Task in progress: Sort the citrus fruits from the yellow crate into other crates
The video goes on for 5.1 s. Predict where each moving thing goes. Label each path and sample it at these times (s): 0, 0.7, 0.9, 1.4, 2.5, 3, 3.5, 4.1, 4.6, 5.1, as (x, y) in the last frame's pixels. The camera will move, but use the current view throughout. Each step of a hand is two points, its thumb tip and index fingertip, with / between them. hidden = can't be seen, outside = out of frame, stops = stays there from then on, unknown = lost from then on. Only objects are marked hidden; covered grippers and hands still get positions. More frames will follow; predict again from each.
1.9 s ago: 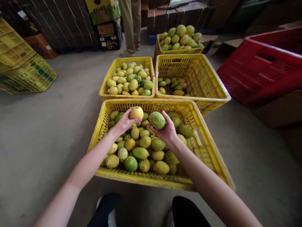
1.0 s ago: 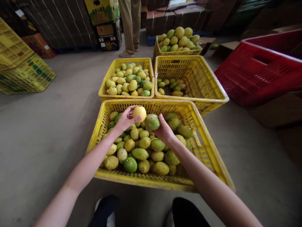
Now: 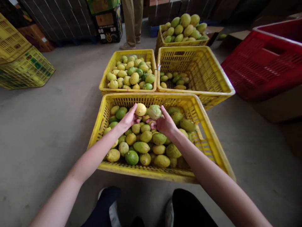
left hand: (137, 100)/(143, 112) (146, 111)/(143, 108) (146, 115)/(141, 105) (144, 116)/(142, 104) (138, 108)/(139, 104) (146, 109)/(143, 110) (136, 107)/(141, 107) (144, 110)/(142, 110) (138, 106)/(139, 106) (146, 112)/(142, 109)
right hand: (159, 104)/(148, 113) (155, 107)/(154, 112) (151, 114)/(162, 108) (150, 116)/(162, 107) (159, 110)/(159, 109) (153, 110)/(153, 110) (157, 107)/(154, 108) (151, 113)/(153, 111) (155, 112)/(156, 107) (149, 117)/(148, 112)

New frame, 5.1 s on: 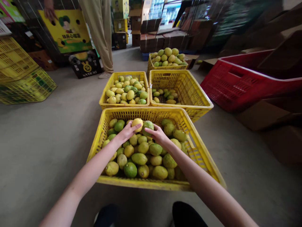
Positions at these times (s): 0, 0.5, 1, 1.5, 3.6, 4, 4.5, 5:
round yellow lemon: (137, 125) (136, 122) (135, 122) (134, 121) (138, 95) stops
rough green lemon: (148, 128) (149, 125) (150, 123) (148, 125) (171, 97) hidden hidden hidden
yellow-green lemon: hidden hidden hidden hidden (130, 124) (130, 124) (128, 128) (158, 127)
left hand: (142, 124)/(139, 122) (131, 118)/(136, 119) (142, 127)/(134, 117) (139, 119)/(134, 118) (127, 136)/(128, 132) (119, 126)/(122, 122) (120, 125)/(122, 121) (126, 141)/(135, 135)
right hand: (144, 128)/(144, 124) (152, 121)/(149, 121) (147, 125)/(155, 121) (147, 125)/(151, 123) (178, 94)/(175, 95) (138, 128)/(137, 126) (124, 131)/(127, 127) (156, 120)/(156, 122)

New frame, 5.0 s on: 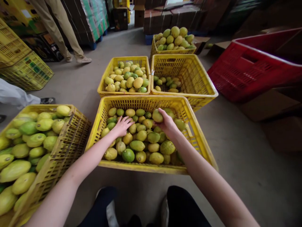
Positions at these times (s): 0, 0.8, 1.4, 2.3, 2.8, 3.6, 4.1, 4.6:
pale yellow lemon: hidden hidden (130, 126) (122, 119) (124, 121) (125, 115) (125, 115) (128, 115)
yellow-green lemon: (158, 116) (154, 123) (154, 123) (154, 125) (156, 124) (155, 119) (152, 118) (152, 117)
left hand: (125, 130)/(135, 123) (126, 131)/(133, 126) (131, 129)/(134, 123) (121, 109)/(124, 111) (125, 110)/(127, 113) (121, 111)/(128, 109) (121, 112)/(130, 112) (130, 111)/(131, 111)
right hand: (157, 108)/(156, 111) (153, 115)/(152, 119) (153, 116)/(152, 120) (151, 117)/(151, 119) (152, 116)/(158, 120) (159, 115)/(154, 115) (155, 113)/(149, 117) (146, 119)/(152, 115)

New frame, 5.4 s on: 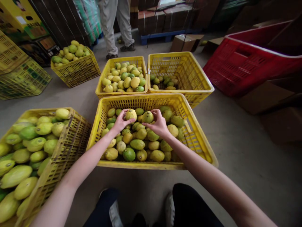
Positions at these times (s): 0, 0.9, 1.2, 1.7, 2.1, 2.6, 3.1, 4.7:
pale yellow lemon: (131, 116) (126, 116) (123, 117) (123, 119) (122, 118) (122, 120) (122, 116) (148, 112)
yellow-green lemon: (148, 117) (149, 114) (153, 117) (152, 120) (155, 121) (156, 122) (153, 117) hidden
left hand: (136, 120)/(131, 111) (123, 111)/(128, 111) (122, 108)/(126, 111) (121, 111)/(126, 112) (121, 112)/(126, 112) (122, 113)/(125, 113) (120, 112)/(126, 109) (151, 104)/(152, 104)
right hand: (142, 123)/(151, 114) (149, 115)/(152, 112) (149, 113)/(151, 114) (153, 108)/(151, 115) (155, 107)/(153, 116) (156, 108)/(153, 117) (155, 112)/(150, 114) (153, 121)/(152, 121)

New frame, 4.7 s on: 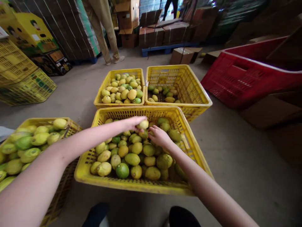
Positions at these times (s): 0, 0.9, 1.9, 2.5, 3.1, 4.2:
plump yellow lemon: hidden hidden (98, 120) (107, 126) stops
right hand: (149, 133)/(148, 133) (141, 152)/(143, 146) (145, 158)/(141, 145) (147, 158)/(141, 144) (131, 161)/(140, 162) (129, 155)/(133, 148)

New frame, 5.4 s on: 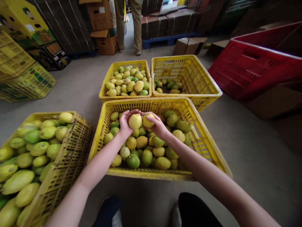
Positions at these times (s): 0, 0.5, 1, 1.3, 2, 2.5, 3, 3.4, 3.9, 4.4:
oval yellow lemon: (148, 120) (147, 121) (148, 119) (148, 119) (148, 120) (153, 118) (150, 119) (153, 118) (155, 121) (154, 121)
left hand: (129, 111)/(135, 109) (128, 111)/(132, 109) (129, 113)/(135, 111) (129, 113)/(135, 110) (133, 116)/(138, 113) (132, 111)/(137, 112) (130, 115)/(135, 112) (129, 115)/(138, 115) (130, 111)/(133, 109) (130, 114)/(134, 110)
right hand: (146, 117)/(144, 116) (148, 111)/(141, 116) (151, 114)/(142, 116) (149, 113)/(143, 115) (149, 114)/(147, 113) (152, 111)/(154, 113) (154, 117)/(151, 114) (156, 113)/(151, 114) (155, 112)/(151, 112) (157, 112)/(150, 111)

